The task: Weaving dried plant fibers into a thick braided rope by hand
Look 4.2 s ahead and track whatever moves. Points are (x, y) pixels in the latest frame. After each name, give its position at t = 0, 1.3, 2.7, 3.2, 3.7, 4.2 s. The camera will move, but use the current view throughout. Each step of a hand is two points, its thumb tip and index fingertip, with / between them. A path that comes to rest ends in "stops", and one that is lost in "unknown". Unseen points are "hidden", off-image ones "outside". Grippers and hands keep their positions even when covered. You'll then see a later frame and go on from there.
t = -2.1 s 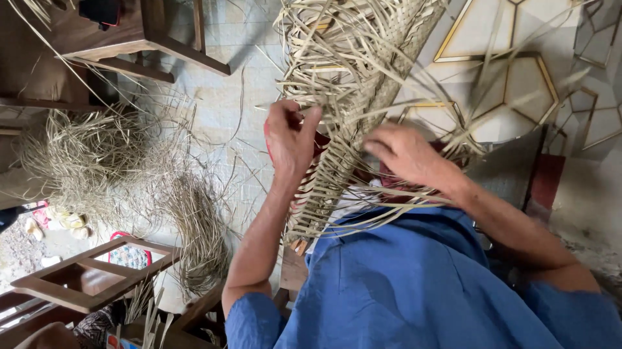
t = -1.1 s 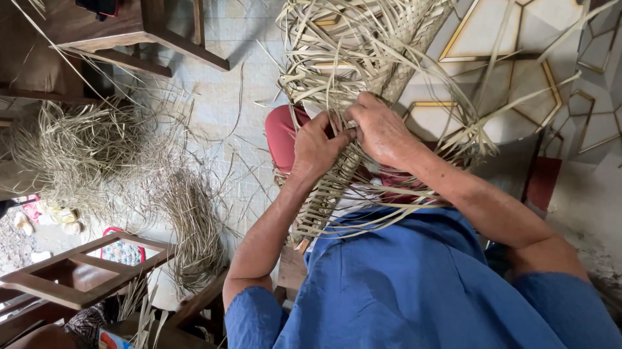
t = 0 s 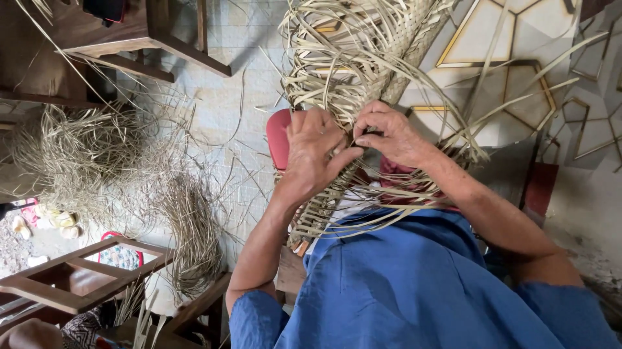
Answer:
left hand: (364, 148)/(339, 151) (333, 146)/(327, 147) (338, 138)/(336, 142) (337, 140)/(338, 143) (340, 147)/(332, 149) (338, 137)/(333, 149)
right hand: (353, 141)/(354, 135) (364, 127)/(360, 110) (348, 168)/(347, 167) (351, 155)/(353, 153) (358, 105)/(345, 96) (352, 125)/(355, 126)

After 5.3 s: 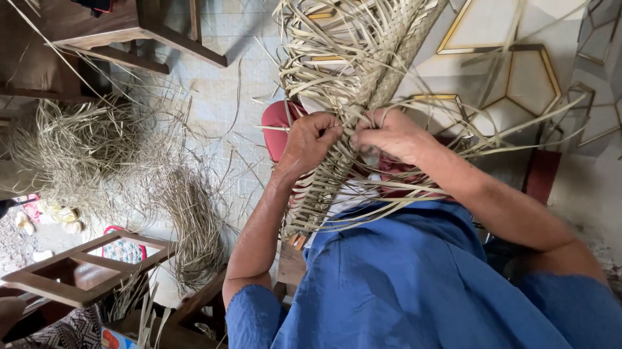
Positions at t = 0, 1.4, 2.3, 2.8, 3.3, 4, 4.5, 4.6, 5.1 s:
left hand: (342, 130)/(334, 138) (342, 124)/(333, 136) (343, 128)/(331, 137) (342, 124)/(336, 135) (343, 125)/(331, 134) (348, 123)/(343, 119) (349, 122)/(339, 127) (348, 122)/(338, 127) (282, 31)/(292, 41)
right hand: (351, 140)/(354, 140) (355, 141)/(359, 137) (361, 106)/(361, 106) (349, 120)/(363, 117) (340, 103)/(360, 106) (484, 73)/(478, 75) unknown

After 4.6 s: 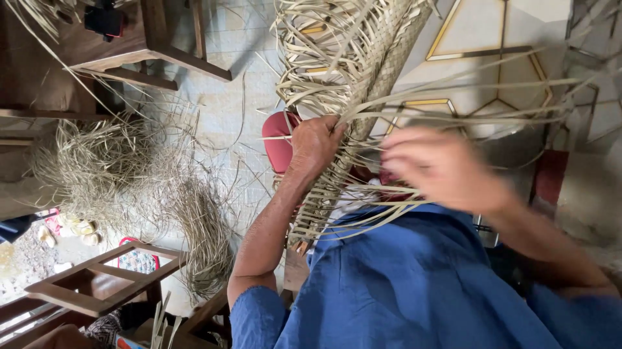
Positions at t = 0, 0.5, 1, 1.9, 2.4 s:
left hand: (345, 129)/(336, 135) (279, 45)/(288, 54) (323, 122)/(325, 117) (334, 128)/(319, 142) (336, 133)/(338, 119)
right hand: (396, 157)/(400, 143) (361, 166)/(371, 167) (356, 124)/(349, 117) (351, 129)/(357, 120) (354, 134)/(350, 126)

